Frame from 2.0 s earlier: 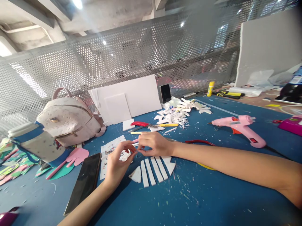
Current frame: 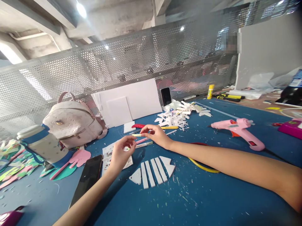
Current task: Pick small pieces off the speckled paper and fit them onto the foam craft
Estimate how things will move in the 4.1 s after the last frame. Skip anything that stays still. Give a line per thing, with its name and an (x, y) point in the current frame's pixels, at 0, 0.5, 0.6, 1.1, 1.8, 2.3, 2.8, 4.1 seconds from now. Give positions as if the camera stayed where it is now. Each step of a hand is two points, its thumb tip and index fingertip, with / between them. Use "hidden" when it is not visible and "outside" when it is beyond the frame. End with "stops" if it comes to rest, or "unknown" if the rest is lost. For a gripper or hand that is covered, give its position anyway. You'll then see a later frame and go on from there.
tiny rhinestone: (135, 141) (136, 141) (135, 141) (135, 142) (136, 142) (134, 139) (117, 127) (130, 135)
left hand: (135, 144)/(137, 140) (136, 141)/(137, 140) (136, 142)/(137, 141) (135, 142)/(137, 142) (135, 143)/(138, 143) (131, 140)/(135, 140) (116, 129)/(119, 129) (127, 137)/(131, 137)
right hand: (141, 134)/(141, 135) (139, 140)/(139, 139) (139, 141)/(139, 140) (139, 141)/(140, 141) (140, 137)/(141, 142) (139, 141)/(141, 143) (141, 140)/(143, 143) (140, 136)/(138, 138)

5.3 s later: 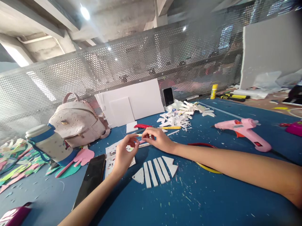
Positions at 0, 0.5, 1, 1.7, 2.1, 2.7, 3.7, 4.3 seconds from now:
left hand: (138, 143)/(138, 137) (138, 145)/(135, 136) (138, 145)/(135, 136) (138, 143)/(140, 145) (139, 145)/(138, 143) (139, 146)/(138, 145) (139, 146)/(137, 144) (139, 146)/(138, 146)

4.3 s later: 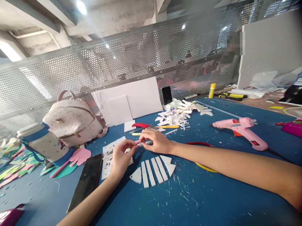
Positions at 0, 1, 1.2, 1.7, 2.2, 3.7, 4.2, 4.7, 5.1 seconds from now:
left hand: (137, 146)/(136, 146) (138, 146)/(138, 146) (138, 145)/(138, 146) (137, 141)/(135, 145) (115, 129)/(114, 135) (137, 142)/(137, 144) (122, 150)/(124, 152) stops
right hand: (142, 144)/(141, 144) (142, 144)/(141, 144) (142, 145)/(141, 145) (143, 143)/(141, 143) (144, 141)/(143, 142) (140, 142)/(140, 143) (143, 132)/(143, 134) stops

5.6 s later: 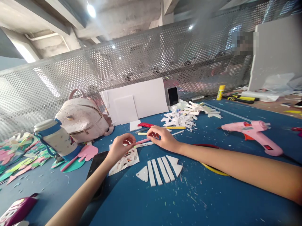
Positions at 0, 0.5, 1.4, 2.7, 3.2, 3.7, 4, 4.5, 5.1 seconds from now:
tiny rhinestone: (135, 143) (142, 145) (144, 145) (144, 144) (144, 144) (144, 145) (145, 145) hidden hidden
left hand: (136, 143)/(135, 143) (141, 145)/(142, 141) (145, 145)/(141, 139) (143, 145)/(143, 141) (142, 145)/(143, 141) (143, 145)/(145, 143) (144, 145)/(144, 143) (144, 144)/(144, 142) (125, 128)/(121, 124)
right hand: (149, 136)/(149, 138) (150, 143)/(150, 144) (150, 145)/(150, 146) (150, 144)/(150, 145) (150, 144)/(150, 145) (150, 145)/(149, 146) (149, 145)/(148, 146) (149, 144)/(148, 144) (150, 142)/(149, 142)

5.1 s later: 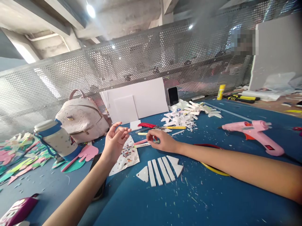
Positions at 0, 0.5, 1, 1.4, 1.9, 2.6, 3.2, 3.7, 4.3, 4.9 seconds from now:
left hand: (124, 128)/(121, 124) (125, 131)/(121, 126) (140, 141)/(139, 133) (141, 142)/(142, 135) (128, 143)/(132, 144) (122, 160)/(121, 161) (114, 163)/(115, 165) (116, 164)/(116, 165) (117, 154)/(121, 153) (115, 144)/(119, 144)

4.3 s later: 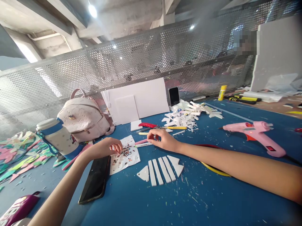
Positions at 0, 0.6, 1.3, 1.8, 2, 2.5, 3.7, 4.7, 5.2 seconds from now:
tiny rhinestone: hidden hidden hidden hidden hidden hidden (121, 146) (143, 147) (143, 147)
left hand: (118, 153)/(122, 153) (116, 143)/(120, 143) (119, 148)/(121, 150) (117, 145)/(119, 147) (117, 145)/(119, 148) (116, 148)/(119, 150) (121, 145)/(121, 145) (142, 147)/(143, 143) (142, 147)/(143, 143)

